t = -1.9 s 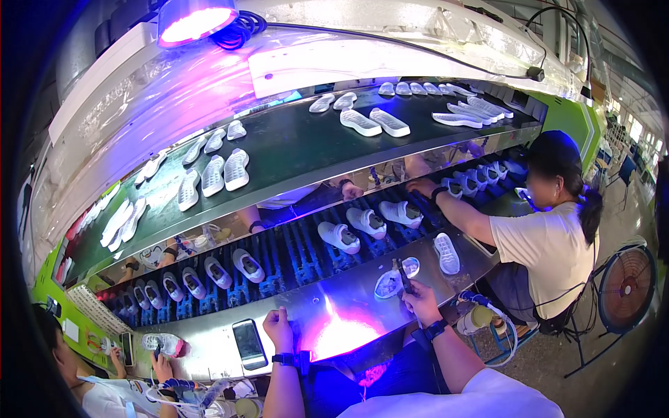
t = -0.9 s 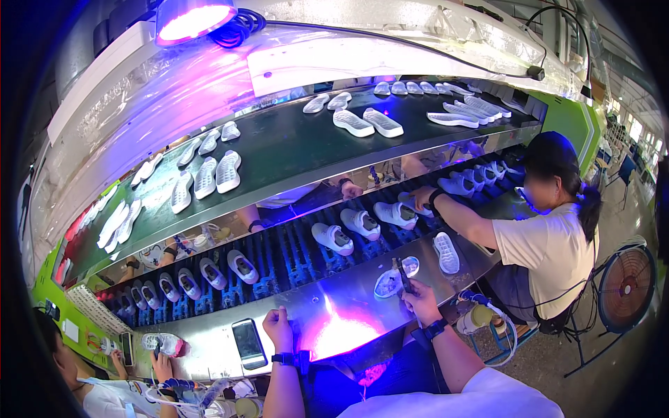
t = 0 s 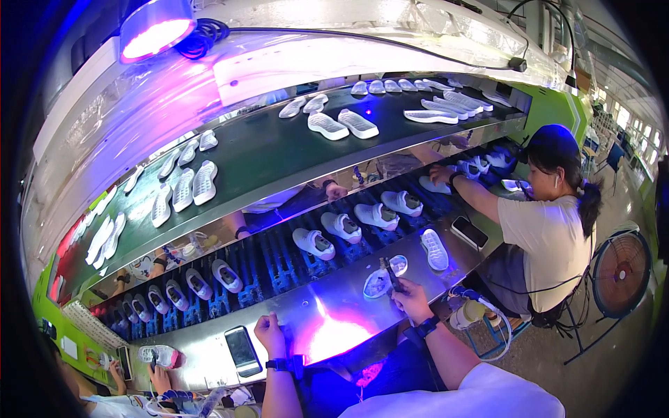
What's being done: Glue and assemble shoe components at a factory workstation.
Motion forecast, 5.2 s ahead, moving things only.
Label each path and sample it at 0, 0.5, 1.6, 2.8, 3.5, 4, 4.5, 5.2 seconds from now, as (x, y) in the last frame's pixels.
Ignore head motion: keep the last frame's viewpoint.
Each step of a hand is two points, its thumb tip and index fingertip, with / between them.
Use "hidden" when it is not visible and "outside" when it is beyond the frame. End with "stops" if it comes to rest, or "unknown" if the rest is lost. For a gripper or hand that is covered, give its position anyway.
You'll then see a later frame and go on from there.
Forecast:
black glue brush pen with hose: (394, 277) (397, 277) (409, 268) (416, 264) (413, 267) (411, 269) (406, 275) (402, 277)
left hand: (271, 312)/(276, 323) (275, 315)/(279, 325) (301, 313)/(303, 326) (307, 313)/(307, 328) (304, 317)/(304, 332) (304, 313)/(304, 328) (317, 303)/(312, 312) (329, 231)/(318, 232)
right hand: (393, 296)/(390, 283) (394, 294)/(392, 286) (409, 284)/(406, 275) (417, 280)/(414, 270) (412, 284)/(410, 276) (411, 285)/(409, 280) (408, 290)/(407, 287) (405, 291)/(403, 283)

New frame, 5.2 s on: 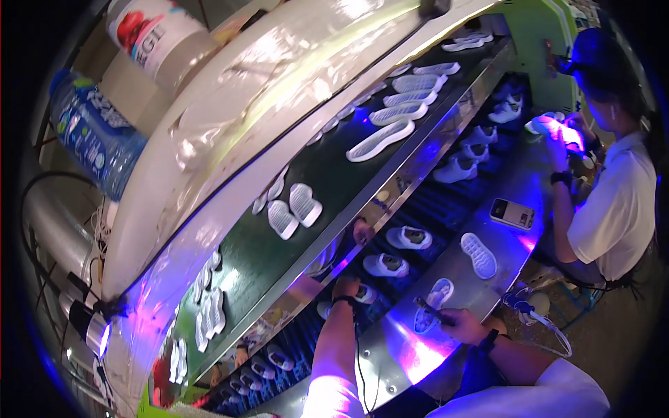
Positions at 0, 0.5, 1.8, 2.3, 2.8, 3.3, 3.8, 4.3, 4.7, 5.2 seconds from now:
black glue brush pen with hose: (435, 312) (441, 308) (419, 354) (446, 366) (445, 364) (460, 357) (470, 358) (446, 356) (444, 342) (455, 339)
white shoe upper with pink heel: (360, 293) (382, 361) (387, 397) (388, 393) (388, 388) (403, 378) (402, 376) (390, 381) (404, 376) (412, 372)
left hand: (360, 277)/(351, 280) (396, 372)/(372, 350) (397, 396)/(397, 391) (398, 391)/(397, 384) (392, 390)/(396, 377) (400, 381)/(400, 363) (401, 382)/(397, 361) (400, 387)/(389, 369) (424, 393)/(411, 368) (436, 388)/(427, 375)
right hand: (441, 327)/(438, 318) (443, 322)/(443, 304) (433, 360)/(417, 346) (455, 377)/(439, 364) (454, 373)/(440, 361) (463, 367)/(453, 354) (469, 370)/(462, 356) (457, 361)/(440, 350) (451, 351)/(439, 335) (463, 348)/(451, 334)

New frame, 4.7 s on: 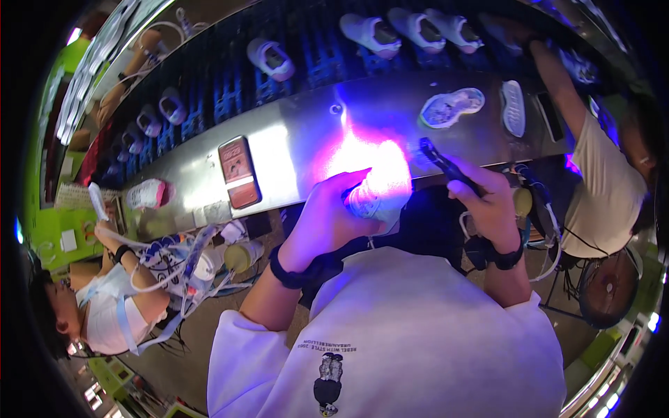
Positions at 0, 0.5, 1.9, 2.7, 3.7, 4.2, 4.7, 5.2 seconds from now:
black glue brush pen with hose: (447, 167) (459, 173) (457, 192) (449, 177) (443, 163) (451, 156) (442, 131) (452, 162)
white shoe upper with pink heel: (380, 185) (395, 185) (397, 169) (373, 170) (375, 172) (409, 169) (373, 163) (388, 166)
left hand: (379, 226)/(375, 174) (403, 228)/(396, 200) (408, 179)/(394, 170) (354, 154)/(370, 157) (358, 171)/(391, 181) (393, 170)/(403, 155) (376, 206)/(355, 142) (389, 193)/(371, 143)
right hand: (451, 186)/(446, 154) (461, 193)/(456, 164) (461, 212)/(456, 189) (466, 194)/(454, 163) (456, 178)/(445, 149) (454, 182)/(452, 152) (450, 156)/(441, 118) (459, 180)/(450, 148)

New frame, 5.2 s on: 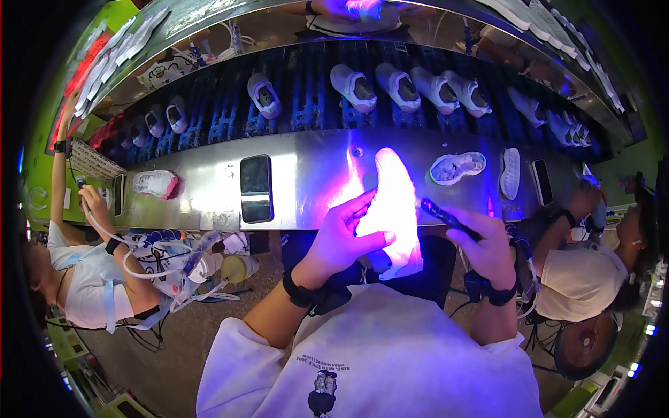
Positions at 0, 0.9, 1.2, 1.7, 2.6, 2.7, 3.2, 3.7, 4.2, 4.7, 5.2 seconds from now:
black glue brush pen with hose: (447, 218) (480, 182) (480, 182) (480, 182) (480, 182) (480, 182) (480, 182) (480, 182) (486, 171) (492, 181) (500, 195)
white shoe upper with pink heel: (393, 214) (434, 219) (439, 225) (423, 204) (416, 193) (405, 196) (442, 206) (413, 191) (373, 185) (323, 100) (282, 90)
left hand: (391, 238)/(381, 191) (401, 205)/(420, 200) (404, 210)/(425, 208) (387, 206)/(405, 203) (396, 207)/(386, 185) (387, 203)/(381, 184) (416, 232)/(403, 194) (384, 174)/(396, 175) (340, 171)/(365, 166) (320, 95)/(308, 106) (317, 58)/(310, 51)
right hand: (451, 234)/(448, 206) (458, 258)/(476, 271) (460, 265)/(472, 277) (452, 257)/(462, 265) (447, 248)/(451, 244) (455, 259)/(462, 255) (475, 239)/(468, 224) (490, 196)/(498, 183) (483, 188)/(484, 176) (489, 193)/(489, 185) (494, 209)/(493, 202)

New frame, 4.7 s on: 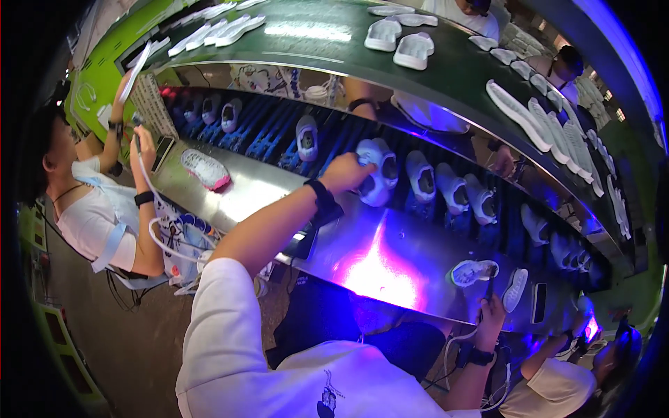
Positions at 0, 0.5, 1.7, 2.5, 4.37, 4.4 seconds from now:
black glue brush pen with hose: (489, 291) (492, 304) (482, 318) (472, 337) (478, 313) (477, 312)
white shoe upper with pink heel: (373, 173) (344, 148) stops
white shoe upper with pink heel: (420, 176) (420, 176) (442, 333) (448, 317) (437, 309) (437, 309)
left hand: (373, 167)/(358, 171) (381, 127)/(378, 117) (425, 331)/(448, 331) (430, 314)/(454, 316) (429, 335)/(433, 295) (429, 335)/(432, 296)
right hand: (483, 300)/(485, 293) (482, 315)/(484, 309) (477, 331)/(486, 310) (464, 351)/(467, 332) (475, 327)/(480, 308) (475, 326)/(480, 307)

